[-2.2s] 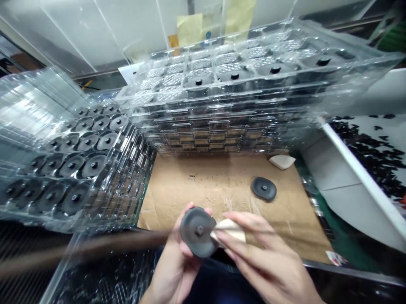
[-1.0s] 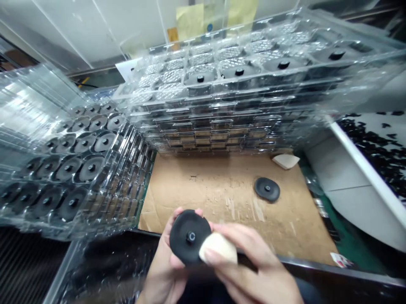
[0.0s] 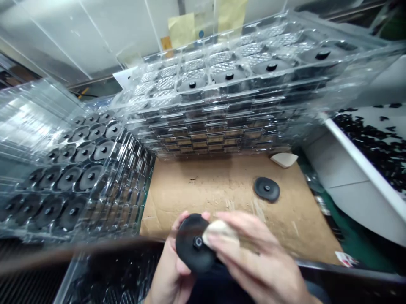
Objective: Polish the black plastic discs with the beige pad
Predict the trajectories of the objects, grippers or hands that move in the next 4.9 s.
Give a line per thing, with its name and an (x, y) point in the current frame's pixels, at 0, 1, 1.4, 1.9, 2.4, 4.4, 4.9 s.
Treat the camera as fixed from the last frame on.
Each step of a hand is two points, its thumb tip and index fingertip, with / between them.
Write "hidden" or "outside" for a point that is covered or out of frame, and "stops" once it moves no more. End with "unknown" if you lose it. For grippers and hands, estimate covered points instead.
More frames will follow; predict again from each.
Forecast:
black plastic disc: (197, 243) (199, 222) (206, 255) (200, 254) (210, 264) hidden hidden
beige triangular pad: (221, 234) (243, 244) (200, 241) (222, 215) (212, 215) stops
left hand: (190, 261)/(186, 217) (188, 227)/(190, 207) (209, 244)/(209, 223) (187, 264)/(204, 229) (217, 287)/(174, 238) (100, 303)/(108, 294) (187, 215)/(195, 214)
right hand: (226, 256)/(207, 244) (240, 237)/(232, 231) (210, 247)/(193, 243) (222, 213)/(217, 208) (239, 251)/(230, 230) unknown

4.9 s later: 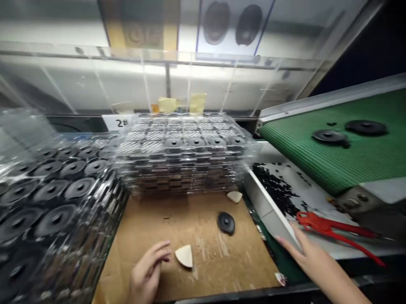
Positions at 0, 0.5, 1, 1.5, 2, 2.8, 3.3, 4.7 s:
beige triangular pad: (185, 256) (185, 256) (185, 256) (185, 256) (185, 256) (170, 279) (170, 253) (191, 248)
black plastic disc: hidden (254, 169) (277, 216) (203, 298) (150, 272) (164, 270) (175, 281) (189, 283)
left hand: (160, 258)/(169, 255) (167, 238)/(171, 236) (178, 234)/(179, 231) outside/(209, 265) (138, 277)/(147, 255) (170, 267)/(168, 251) (181, 273)/(180, 257) (183, 297)/(191, 260)
right hand: (280, 229)/(285, 220) (250, 164)/(251, 161) (279, 195)/(255, 203) (203, 263)/(184, 293) (190, 262)/(187, 252) (171, 272)/(164, 261) (185, 270)/(169, 262) (196, 249)/(182, 250)

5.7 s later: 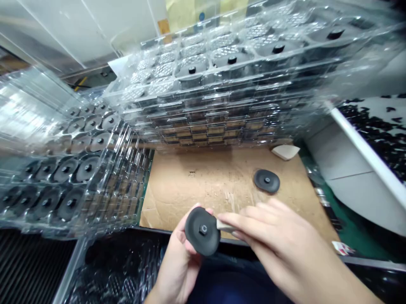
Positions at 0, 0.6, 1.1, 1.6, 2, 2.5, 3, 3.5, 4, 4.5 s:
beige triangular pad: (226, 225) (240, 219) (192, 213) (197, 214) (231, 221) (226, 217) (217, 209) (246, 210) (195, 237) (230, 201)
black plastic disc: (202, 231) (202, 214) (202, 226) (216, 241) (210, 239) (211, 243) (212, 247) (209, 229) (209, 228) (214, 248)
left hand: (202, 226)/(199, 205) (193, 217)/(198, 199) (208, 229)/(206, 207) (216, 236)/(215, 213) (214, 246)/(210, 211) unknown
right hand: (232, 228)/(207, 224) (239, 215)/(231, 208) (215, 228)/(195, 221) (226, 216)/(204, 215) (237, 218)/(226, 214) (225, 247)/(203, 249) (229, 214)/(209, 218) (241, 214)/(229, 203) (222, 242)/(200, 236) (241, 206)/(223, 201)

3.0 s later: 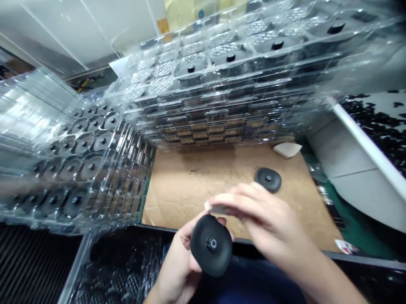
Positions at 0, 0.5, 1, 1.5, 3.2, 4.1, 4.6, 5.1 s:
beige triangular pad: (217, 208) (246, 209) (196, 235) (229, 199) (224, 210) (189, 233) (200, 242) (211, 251)
black plastic disc: (211, 245) (209, 228) (210, 226) (214, 246) (206, 244) (206, 221) (207, 212) (206, 223)
left hand: (215, 259)/(214, 213) (214, 238)/(208, 205) (217, 237)/(211, 210) (220, 255)/(216, 216) (191, 259)/(206, 210) unknown
right hand: (229, 212)/(209, 217) (241, 213)/(229, 202) (221, 240)/(200, 233) (240, 205)/(223, 200) (233, 216)/(215, 213) (213, 231)/(195, 232) unknown

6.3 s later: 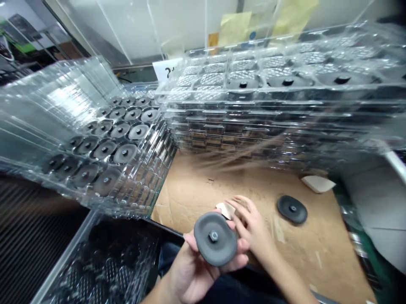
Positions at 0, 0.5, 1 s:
black plastic disc: (215, 239) (237, 256) (240, 302)
left hand: (194, 234)/(223, 223) (252, 300)/(215, 219) outside/(224, 219)
right hand: (234, 211)/(227, 202) (264, 250)/(258, 239) outside

